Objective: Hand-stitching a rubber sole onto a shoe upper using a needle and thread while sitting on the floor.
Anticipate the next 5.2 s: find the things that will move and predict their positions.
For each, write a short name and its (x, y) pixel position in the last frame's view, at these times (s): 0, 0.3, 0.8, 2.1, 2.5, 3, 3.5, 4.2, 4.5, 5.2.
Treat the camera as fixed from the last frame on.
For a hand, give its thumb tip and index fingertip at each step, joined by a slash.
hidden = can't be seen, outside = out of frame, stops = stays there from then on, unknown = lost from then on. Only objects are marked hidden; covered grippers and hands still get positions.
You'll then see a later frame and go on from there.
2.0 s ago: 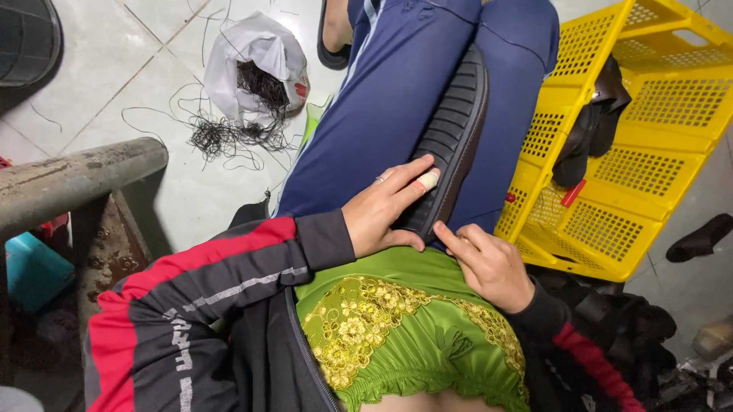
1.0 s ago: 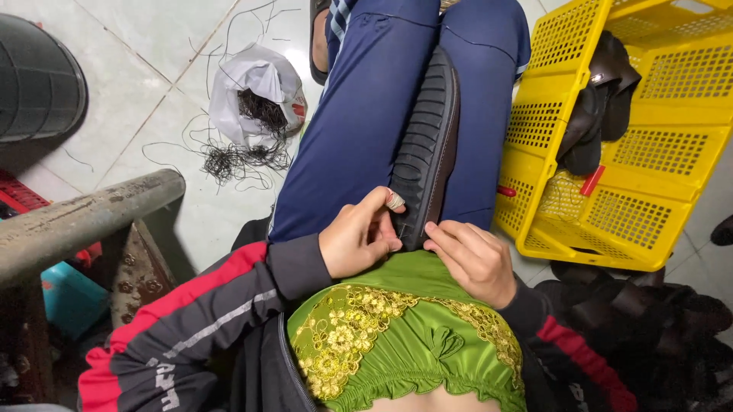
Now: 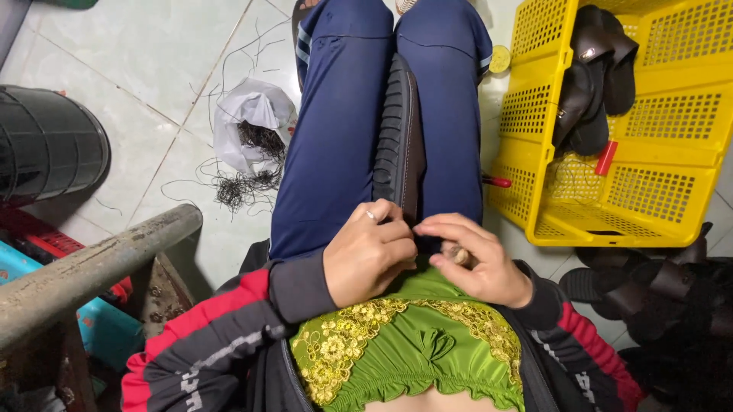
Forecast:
wooden-handled stitching awl: (457, 254) (458, 251) (460, 246) (448, 235) (429, 238) (434, 238) (439, 239) (433, 237) (440, 242) (455, 252)
thin dark stitching thread: hidden hidden hidden hidden hidden hidden (414, 234) (410, 236) (449, 223) (416, 219)
left hand: (421, 261)/(408, 261) (412, 246)/(403, 205) (392, 236)/(388, 248) (403, 254)/(396, 171) (406, 258)/(388, 218) (394, 246)/(391, 217) (414, 236)/(402, 245) (405, 249)/(392, 250) (402, 251)/(395, 230) (394, 156)/(406, 188)
right hand: (433, 258)/(424, 235) (490, 280)/(486, 273) (446, 263)/(439, 209) (438, 246)/(417, 223) (423, 247)/(424, 231) (427, 237)/(416, 220) (451, 247)/(436, 235) (440, 241)/(433, 235) (649, 180)/(630, 185) (440, 253)/(425, 249)

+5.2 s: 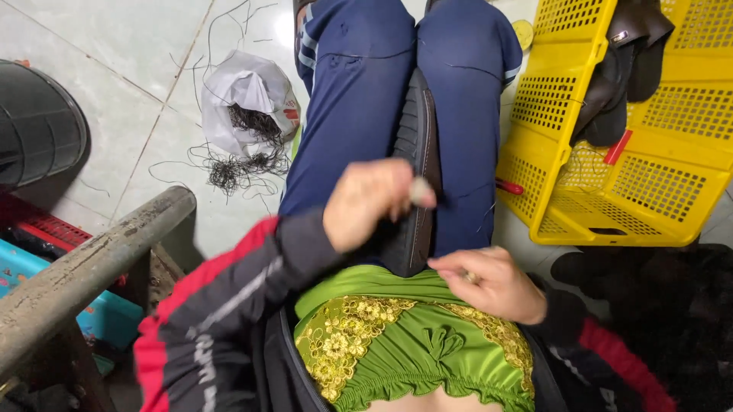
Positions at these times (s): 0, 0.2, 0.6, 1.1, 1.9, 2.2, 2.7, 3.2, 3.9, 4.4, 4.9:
wooden-handled stitching awl: (465, 275) (464, 268) (462, 258) (460, 245) (438, 244) (442, 248) (449, 257) (453, 257) (458, 257) (459, 235) (447, 237)
thin dark stitching thread: (426, 243) hidden hidden hidden hidden hidden hidden (434, 243) (421, 224) hidden hidden
left hand: (406, 181)/(417, 212) (374, 146)/(393, 182) (421, 256)/(411, 171) (421, 262)/(412, 177) (412, 272)/(392, 268) (396, 251)/(396, 228) (417, 263)/(426, 253) (405, 259)/(407, 232) (413, 131)/(429, 166) (393, 221)/(398, 181) (416, 260)/(411, 194)
right hand: (448, 273)/(433, 269) (470, 261)/(455, 244) (486, 251)/(478, 228) (452, 255)/(428, 233) (433, 252)/(432, 236) (438, 251)/(426, 231) (465, 270)/(453, 252) (678, 212)/(672, 190) (439, 260)/(425, 256) (453, 244)/(425, 224) (428, 245)/(423, 232)

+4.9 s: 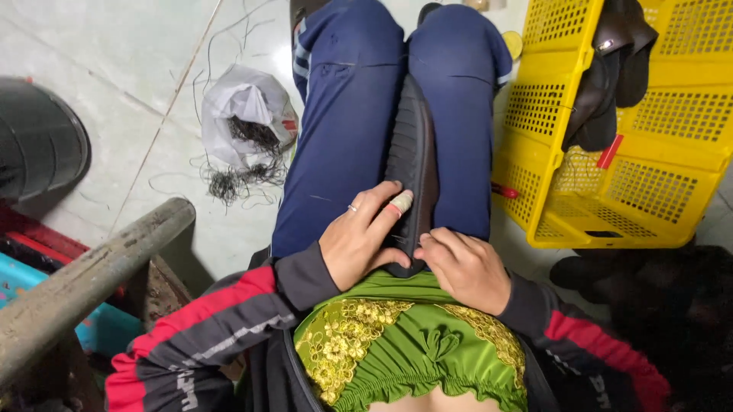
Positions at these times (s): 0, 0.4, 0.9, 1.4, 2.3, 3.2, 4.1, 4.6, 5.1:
wooden-handled stitching awl: (442, 246) (433, 248) (495, 241) (482, 250) (458, 267) (451, 236) (435, 243) (448, 242) (437, 251)
thin dark stitching thread: hidden hidden hidden (420, 252) (422, 233) hidden hidden hidden (423, 250)
left hand: (411, 270)/(404, 204) (394, 246)/(395, 238) (414, 259)/(433, 231) (403, 277)/(403, 270) (395, 119)/(418, 146) (407, 266)/(404, 189) (402, 259)/(377, 245) (394, 254)/(393, 224) (420, 249)/(409, 253)
right hand: (424, 253)/(418, 241) (426, 254)/(425, 233) (499, 264)/(467, 241) (545, 241)/(540, 237) (436, 261)/(423, 248) (454, 247)/(424, 231) (430, 254)/(427, 230) (440, 249)/(422, 233) (452, 259)/(439, 245)

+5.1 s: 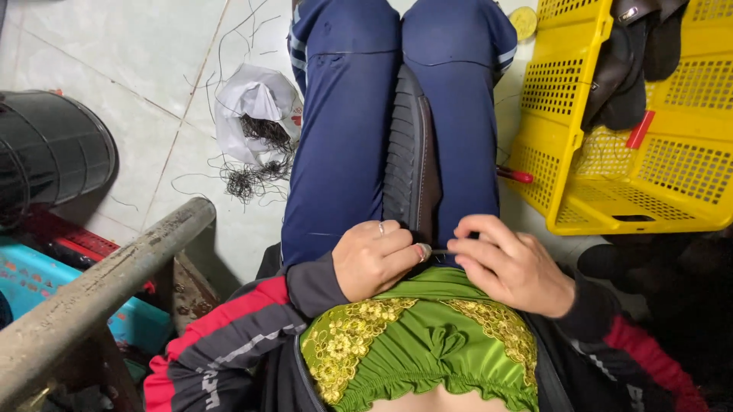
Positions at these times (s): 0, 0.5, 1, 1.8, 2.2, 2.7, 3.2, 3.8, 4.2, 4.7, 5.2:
wooden-handled stitching awl: (447, 252) (439, 248) (453, 233) (448, 237) (464, 232) (442, 242) (440, 239) stops
thin dark stitching thread: (431, 252) (426, 248) (431, 238) hidden hidden hidden hidden (422, 232) (468, 230) (429, 239) (423, 234)
left hand: (426, 251)/(416, 255) (414, 260)/(394, 269) (397, 239)/(378, 237) (329, 140)/(314, 122) (414, 248)/(399, 179) (420, 259)/(402, 207) (405, 256)/(399, 227) (421, 251)/(413, 253) (421, 258)/(408, 259) (417, 258)/(407, 259) (420, 255)/(417, 245)
right hand: (463, 259)/(448, 245) (452, 250)/(443, 245) (469, 246)/(458, 217) (457, 246)/(439, 218) (458, 239)/(429, 222) (437, 248)/(433, 227) (439, 245)/(426, 228) (455, 244)/(441, 227) (562, 204)/(570, 192) (477, 238)/(466, 234) (456, 240)/(448, 224)

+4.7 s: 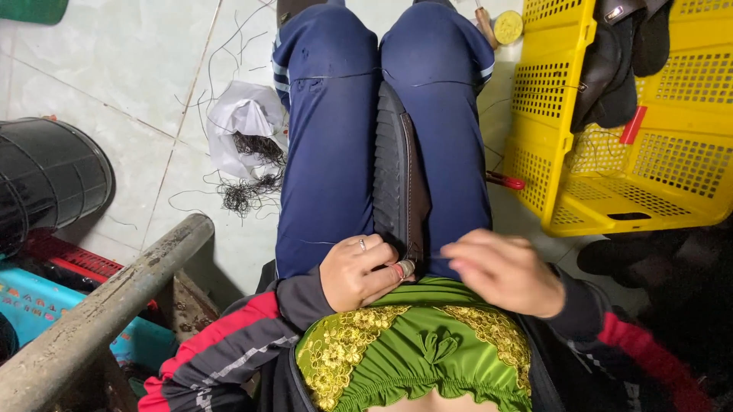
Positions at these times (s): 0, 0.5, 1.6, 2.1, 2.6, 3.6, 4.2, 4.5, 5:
wooden-handled stitching awl: (432, 246) (433, 246) (461, 268) (453, 242) (468, 238) (499, 231) (457, 238) (436, 242) (454, 251)
thin dark stitching thread: (421, 254) (415, 248) (418, 240) hidden hidden hidden (424, 248) (420, 244) (455, 230)
left hand: (410, 274)/(401, 274) (413, 270)/(409, 261) (388, 157)/(412, 180) (317, 185)/(325, 164) (409, 263)/(398, 186) (416, 251)/(421, 218) (412, 266)/(396, 265) (417, 264)/(399, 264) (412, 264)/(400, 239)
right hand: (470, 250)/(459, 246) (450, 252)/(441, 236) (443, 266)/(430, 262) (450, 249)/(419, 234) (439, 245)/(418, 231) (501, 245)/(464, 224) (600, 196)/(602, 188) (454, 246)/(439, 232) (615, 191)/(614, 182)

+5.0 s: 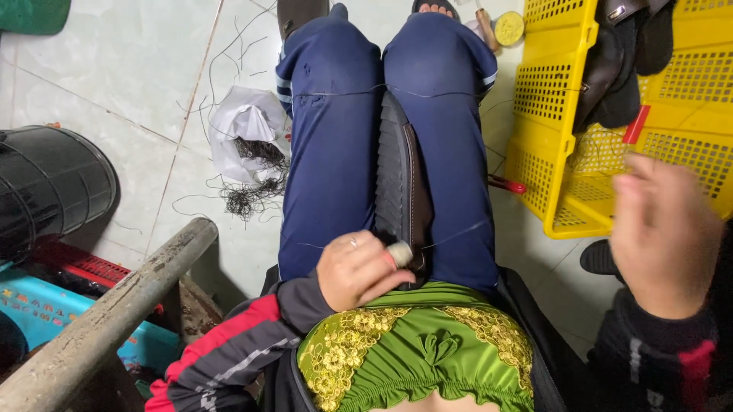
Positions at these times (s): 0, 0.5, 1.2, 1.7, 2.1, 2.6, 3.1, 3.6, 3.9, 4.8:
brown sandal with black ribbed sole: (402, 189) (399, 186) (403, 188) (404, 192) (405, 193) (410, 191) (410, 188) (416, 183) (404, 190) (408, 182)
wooden-handled stitching awl: (455, 257) (474, 267) (454, 232) (446, 240) (440, 247) (446, 247) (453, 248) (475, 245) (490, 243) hidden
thin dark stitching thread: (456, 236) (421, 255) hidden hidden hidden hidden hidden hidden hidden (431, 239)
left hand: (413, 271)/(401, 246) (387, 207)/(407, 226) (401, 246)/(389, 200) (413, 262)/(398, 195) (419, 272)/(405, 218) (403, 271)/(402, 258) (422, 262)/(399, 226) (408, 248)/(402, 222) (428, 259)/(412, 234) (415, 271)/(386, 223)
right hand: (618, 194)/(616, 185) (448, 274)/(439, 265) (456, 242)/(425, 227) (440, 245)/(419, 225) (442, 257)/(434, 238) (444, 258)/(430, 234) (444, 253)/(422, 235) (434, 250)/(424, 232) (492, 251)/(453, 229) (498, 248)/(482, 212)

